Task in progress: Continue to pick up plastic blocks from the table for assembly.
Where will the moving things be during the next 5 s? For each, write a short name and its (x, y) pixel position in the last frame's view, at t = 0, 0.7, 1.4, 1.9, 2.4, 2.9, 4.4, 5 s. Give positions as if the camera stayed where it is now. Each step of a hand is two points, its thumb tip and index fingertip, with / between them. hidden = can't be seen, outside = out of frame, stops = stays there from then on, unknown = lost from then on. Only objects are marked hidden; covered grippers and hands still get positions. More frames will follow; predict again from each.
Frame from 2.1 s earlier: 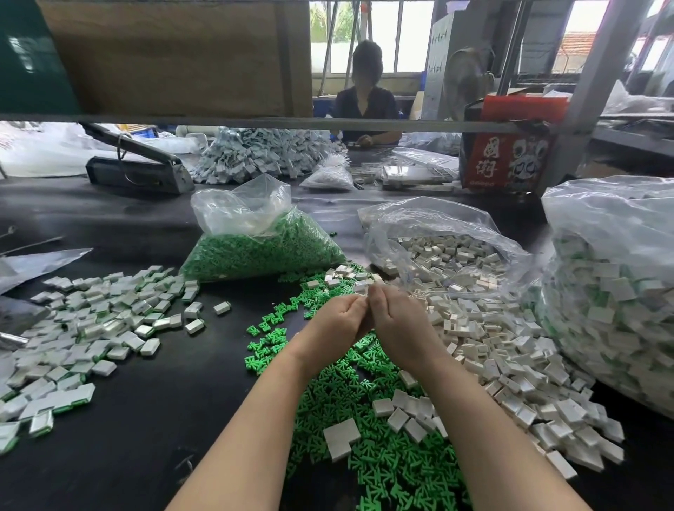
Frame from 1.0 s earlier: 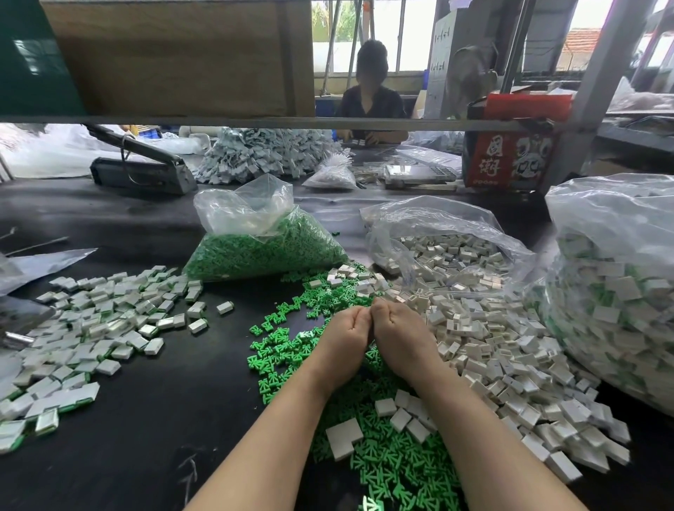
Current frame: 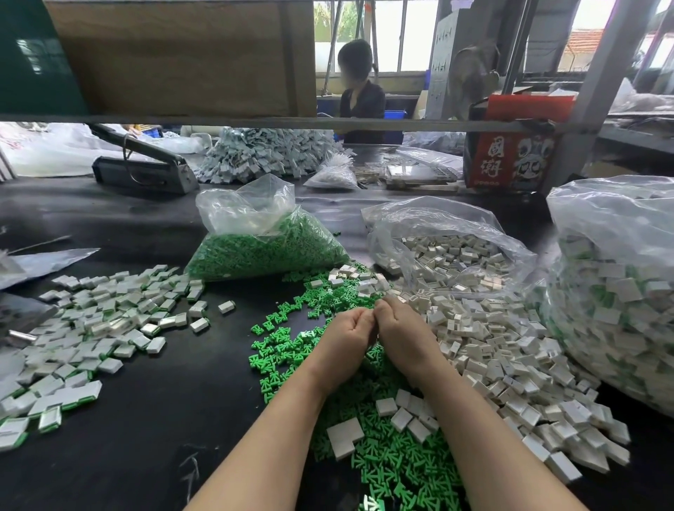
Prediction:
left hand: (378, 309)/(382, 331) (372, 310)/(390, 322) (372, 305)/(392, 319) (373, 288)/(386, 280) (372, 290)/(382, 288) (376, 290)/(381, 294) (378, 294)/(382, 300) (377, 286)/(382, 280)
right hand: (376, 300)/(369, 319) (378, 295)/(376, 333) (365, 294)/(361, 316) (392, 265)/(360, 312) (377, 274)/(358, 307) (369, 281)/(348, 305) (369, 287)/(365, 316) (378, 283)/(373, 304)

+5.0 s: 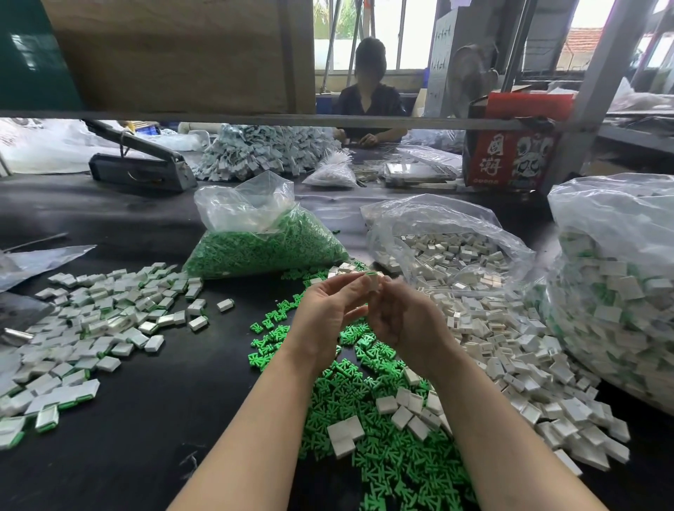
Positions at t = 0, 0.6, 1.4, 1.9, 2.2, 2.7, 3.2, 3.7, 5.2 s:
white and green plastic block: (374, 281) (373, 276) (244, 307) (183, 322) stops
white plastic block shell: hidden hidden hidden hidden hidden hidden (363, 326) (363, 284) (360, 274)
green plastic insert: hidden hidden hidden hidden hidden hidden (391, 283) (383, 275) (375, 268)
left hand: (377, 284)/(382, 278) (377, 286)/(378, 273) (204, 317)/(207, 306) (365, 314)/(369, 311) (384, 325)/(380, 318) (377, 340)/(371, 302) (383, 328)/(376, 324) (368, 292)/(363, 281) (364, 281)/(361, 274)
right hand: (378, 281)/(373, 302) (375, 279)/(370, 299) (391, 306)/(392, 312) (374, 319)/(372, 312) (414, 302)/(415, 296) (375, 291)/(373, 294) (396, 284)/(394, 283) (388, 277)/(386, 273) (379, 277)/(377, 269)

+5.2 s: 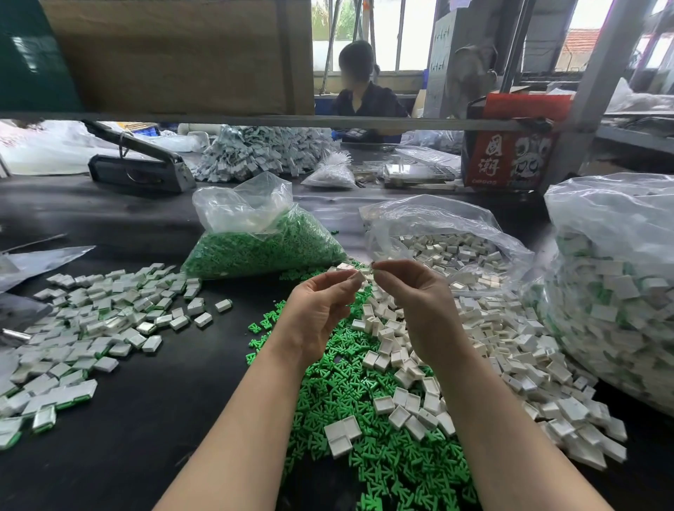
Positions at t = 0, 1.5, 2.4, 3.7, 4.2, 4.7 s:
white plastic block shell: (358, 274) (363, 282) (363, 297) hidden hidden hidden
green plastic insert: (373, 268) (369, 281) (366, 294) hidden hidden hidden
left hand: (361, 281)/(358, 274) (370, 287)/(367, 282) (362, 297)/(357, 318) (366, 303)/(375, 323) (373, 304)/(387, 320) (369, 301)/(388, 312)
right hand: (377, 277)/(374, 269) (372, 283)/(375, 279) (371, 286)/(373, 314) (364, 285)/(361, 329) (365, 286)/(364, 332) (360, 287)/(358, 319)

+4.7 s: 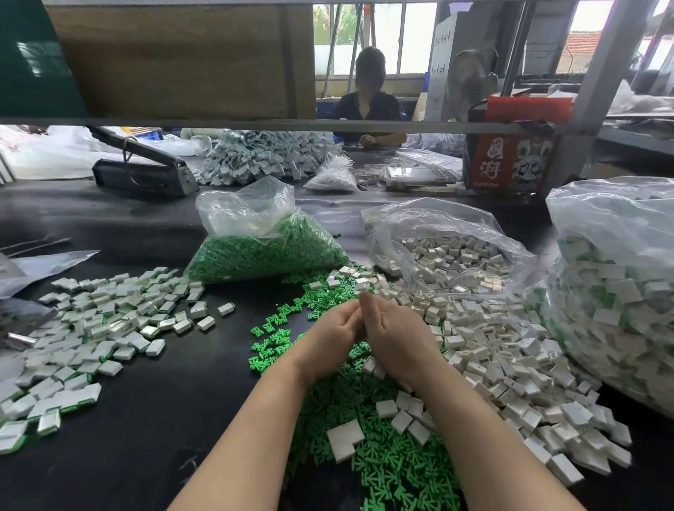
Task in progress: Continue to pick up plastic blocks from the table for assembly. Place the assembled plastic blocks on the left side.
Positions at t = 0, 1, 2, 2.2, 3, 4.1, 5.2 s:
white plastic block shell: hidden (374, 277) (367, 283) (368, 283) hidden hidden (212, 314)
left hand: (371, 305)/(389, 315) (376, 285)/(379, 279) (366, 290)/(365, 300) (367, 290)/(363, 300) (365, 295)/(363, 303) (275, 290)/(271, 286) (360, 303)/(356, 304)
right hand: (362, 291)/(360, 323) (379, 268)/(369, 308) (363, 281)/(353, 322) (363, 281)/(354, 321) (363, 286)/(351, 320) (384, 278)/(382, 312) (360, 306)/(363, 299)

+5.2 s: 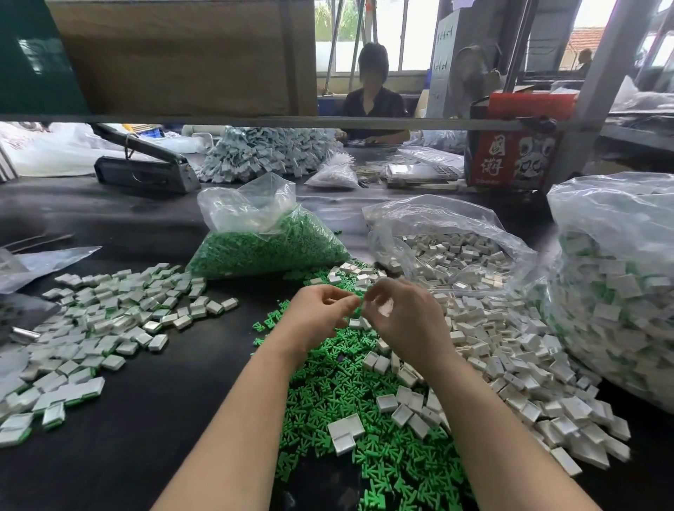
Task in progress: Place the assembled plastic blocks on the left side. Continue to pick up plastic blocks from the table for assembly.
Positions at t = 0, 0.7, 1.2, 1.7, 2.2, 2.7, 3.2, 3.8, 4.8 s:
white plastic block shell: (356, 302) (339, 276) (334, 273) (347, 276) (347, 273) (351, 276) (353, 282) (361, 293) (362, 298)
green plastic insert: hidden hidden (363, 279) (372, 271) (375, 270) (366, 275) (359, 278) (364, 293) (365, 296)
left hand: (361, 299)/(357, 300) (334, 288)/(334, 272) (336, 278)/(336, 267) (350, 281)/(349, 276) (350, 279)/(349, 273) (356, 280)/(357, 276) (352, 286)/(353, 280) (357, 297)/(357, 315) (362, 301)/(354, 316)
right hand: (361, 302)/(364, 295) (352, 346)/(348, 343) (363, 288)/(363, 279) (369, 278)/(366, 265) (380, 270)/(381, 265) (368, 279)/(366, 271) (362, 282)/(362, 279) (367, 289)/(372, 311) (372, 292)/(379, 313)

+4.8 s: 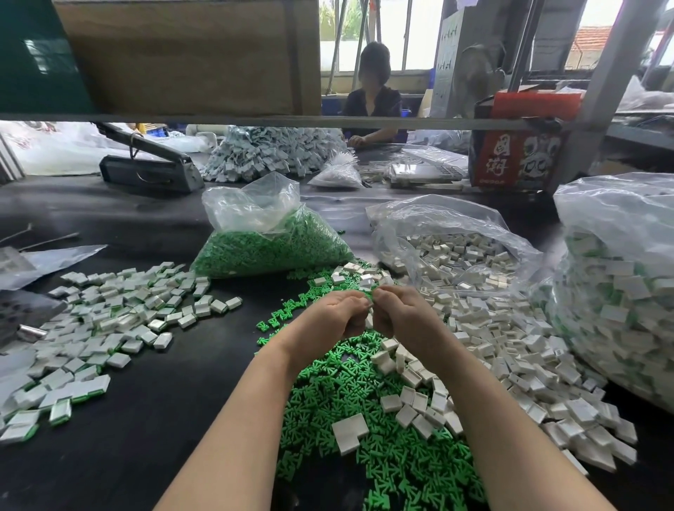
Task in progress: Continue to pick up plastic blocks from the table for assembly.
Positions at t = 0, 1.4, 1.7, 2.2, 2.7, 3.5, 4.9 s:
white plastic block shell: (366, 298) hidden hidden hidden (375, 310) (363, 304) (366, 305)
left hand: (367, 301)/(358, 316) (369, 310)/(385, 325) (370, 315)/(383, 325) (370, 315)/(384, 327) (377, 310)/(379, 324) (364, 304)/(357, 323) (371, 305)/(370, 324)
right hand: (376, 292)/(384, 313) (360, 293)/(365, 333) (365, 299)/(370, 336) (366, 301)/(374, 336) (382, 286)/(380, 325) (370, 295)/(367, 302) (365, 286)/(370, 323)

